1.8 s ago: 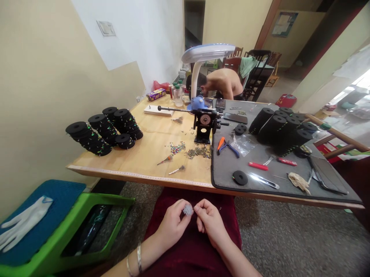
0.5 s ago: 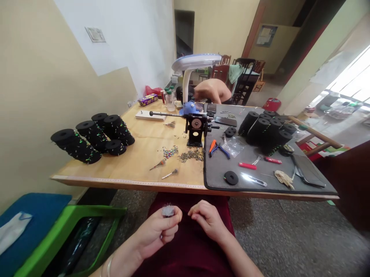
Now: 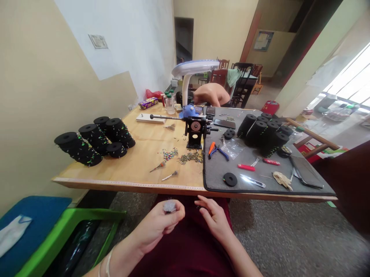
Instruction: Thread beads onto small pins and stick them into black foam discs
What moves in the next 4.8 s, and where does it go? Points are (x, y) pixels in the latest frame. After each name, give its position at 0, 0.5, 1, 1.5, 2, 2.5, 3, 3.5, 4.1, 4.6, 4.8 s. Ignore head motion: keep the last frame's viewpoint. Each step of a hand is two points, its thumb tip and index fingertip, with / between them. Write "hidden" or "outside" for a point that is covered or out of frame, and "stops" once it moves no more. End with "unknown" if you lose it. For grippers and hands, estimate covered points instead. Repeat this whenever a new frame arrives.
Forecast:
gray-tabbed wire bead threader: (169, 206) (155, 184) (139, 171) stops
thin line with small beads: hidden hidden hidden hidden (205, 210) (204, 212) (202, 214) (205, 212) (203, 213) (173, 193) (161, 190)
left hand: (185, 212)/(180, 216) (163, 186)/(162, 187) (146, 173)/(146, 170) (200, 201)/(198, 209) (204, 206)/(199, 213) (199, 213)/(194, 220) (199, 219)/(197, 225) (199, 218)/(196, 224) (200, 212)/(198, 219) (167, 192)/(169, 195) (148, 191)/(152, 192)
right hand: (201, 208)/(197, 198) (191, 207)/(194, 214) (196, 201)/(197, 208) (199, 207)/(199, 213) (249, 187)/(248, 184) (245, 197)/(244, 197) (207, 213)/(209, 219) (220, 202)/(220, 205) (229, 188)/(224, 186) (176, 194)/(179, 200) (173, 190)/(173, 194)

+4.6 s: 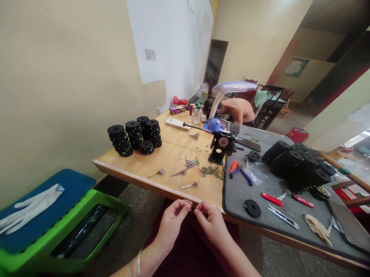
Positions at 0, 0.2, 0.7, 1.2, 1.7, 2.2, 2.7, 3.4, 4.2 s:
thin line with small beads: (193, 207) (181, 199) (185, 199) (188, 198) (191, 198) (197, 201) (196, 200) (209, 209) (209, 211)
left hand: (189, 204)/(189, 208) (171, 197)/(172, 199) (178, 212)/(183, 207) (180, 210)/(183, 194) (184, 206)/(184, 196) (184, 205)/(183, 196) (185, 206)/(183, 196) (207, 211)/(210, 216) (205, 211)/(202, 216)
right hand: (196, 209)/(197, 216) (192, 203)/(191, 207) (185, 195)/(184, 199) (185, 194)/(184, 198) (201, 201)/(199, 204) (209, 204)/(207, 207) (210, 205)/(209, 207) (212, 211)/(211, 215) (218, 215)/(215, 217)

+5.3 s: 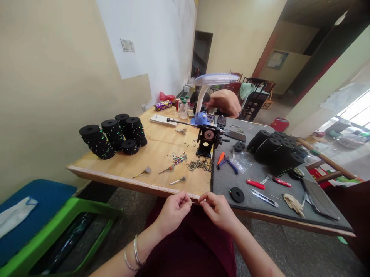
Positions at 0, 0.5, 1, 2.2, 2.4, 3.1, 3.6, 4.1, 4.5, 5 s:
thin line with small beads: (195, 202) (198, 204) (206, 205) (207, 204) (208, 204) (206, 205) (205, 205) (207, 207) stops
left hand: (191, 203)/(188, 208) (191, 204)/(191, 209) (206, 207)/(204, 209) (205, 204)/(200, 209) (205, 204)/(200, 210) (205, 204)/(200, 210) (205, 205)/(201, 211) stops
right hand: (203, 203)/(200, 205) (206, 201)/(199, 196) (211, 206)/(204, 202) (217, 207)/(213, 209) (219, 206)/(215, 208) (214, 206)/(211, 209) (212, 207)/(207, 209) (214, 209)/(210, 211) (212, 208)/(209, 212) (211, 209)/(208, 213)

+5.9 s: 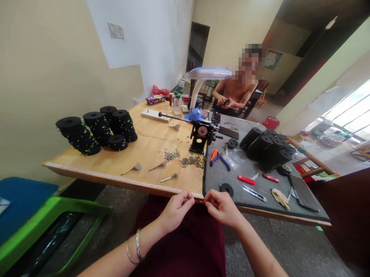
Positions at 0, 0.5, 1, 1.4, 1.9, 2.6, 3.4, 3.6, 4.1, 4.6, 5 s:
black foam disc: (226, 190) (228, 190) (217, 204) (205, 207) (193, 198) (193, 199) (190, 219) (190, 218) (182, 223) (186, 218) (187, 218)
thin line with small beads: (200, 202) (193, 214) hidden hidden hidden hidden hidden hidden hidden hidden hidden
left hand: (196, 199)/(193, 205) (188, 213)/(186, 220) (191, 222)/(196, 212) (202, 218)/(203, 192) (190, 206)/(196, 189) (190, 202)/(190, 188) (192, 213)/(191, 217) (190, 210)/(192, 216) (194, 218)/(188, 215) (185, 217)/(186, 211) (183, 215)/(188, 208)
right hand: (209, 205)/(207, 206) (227, 192)/(228, 188) (221, 198)/(219, 195) (209, 200)/(203, 203) (196, 214)/(197, 222) (194, 211)/(196, 217) (200, 212)/(198, 216) (199, 214)/(197, 215) (190, 219)/(188, 223) (197, 212)/(195, 214) (197, 217)/(192, 215)

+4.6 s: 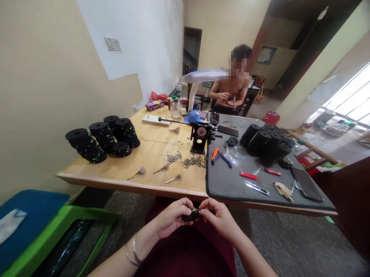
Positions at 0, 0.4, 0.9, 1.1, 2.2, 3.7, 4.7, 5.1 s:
black foam disc: (191, 215) (191, 215) (193, 218) (193, 217) (194, 213) (198, 218) (197, 216) (191, 208)
left hand: (190, 214)/(191, 209) (188, 213)/(193, 206) (196, 212)/(195, 211) (196, 213)/(196, 212) (197, 217)/(195, 203) (199, 221)/(202, 207) (197, 223)/(197, 214) (191, 215)/(190, 209)
right hand: (201, 209)/(200, 211) (201, 214)/(197, 212) (198, 220)/(194, 216) (198, 219)/(194, 218) (201, 212)/(198, 216) (204, 213)/(202, 216) (213, 201)/(210, 204) (218, 187)/(217, 188)

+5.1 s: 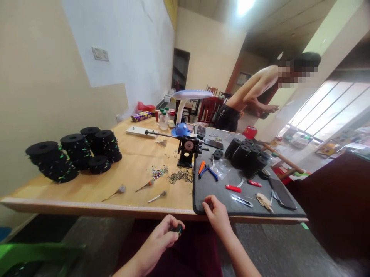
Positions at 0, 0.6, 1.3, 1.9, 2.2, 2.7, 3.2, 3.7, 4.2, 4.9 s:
black foam disc: (176, 229) (168, 230) (168, 229) (169, 227) (168, 225) (168, 225) (168, 227) (168, 228) (171, 229) (171, 228)
left hand: (177, 237)/(176, 230) (169, 237)/(167, 229) (168, 237)/(167, 229) (170, 231)/(167, 226) (170, 231)/(167, 225) (171, 229)/(168, 225) (173, 229)/(169, 225) (174, 231)/(170, 226) (174, 234)/(171, 227) (173, 236)/(170, 226)
right hand: (205, 202)/(204, 204) (193, 183)/(190, 184) (192, 182)/(190, 183) (202, 194)/(201, 197) (200, 193)/(199, 195) (182, 221)/(181, 228) (178, 225)/(177, 230) (179, 227)/(177, 232) (179, 225)/(176, 224) (179, 226)/(179, 232)

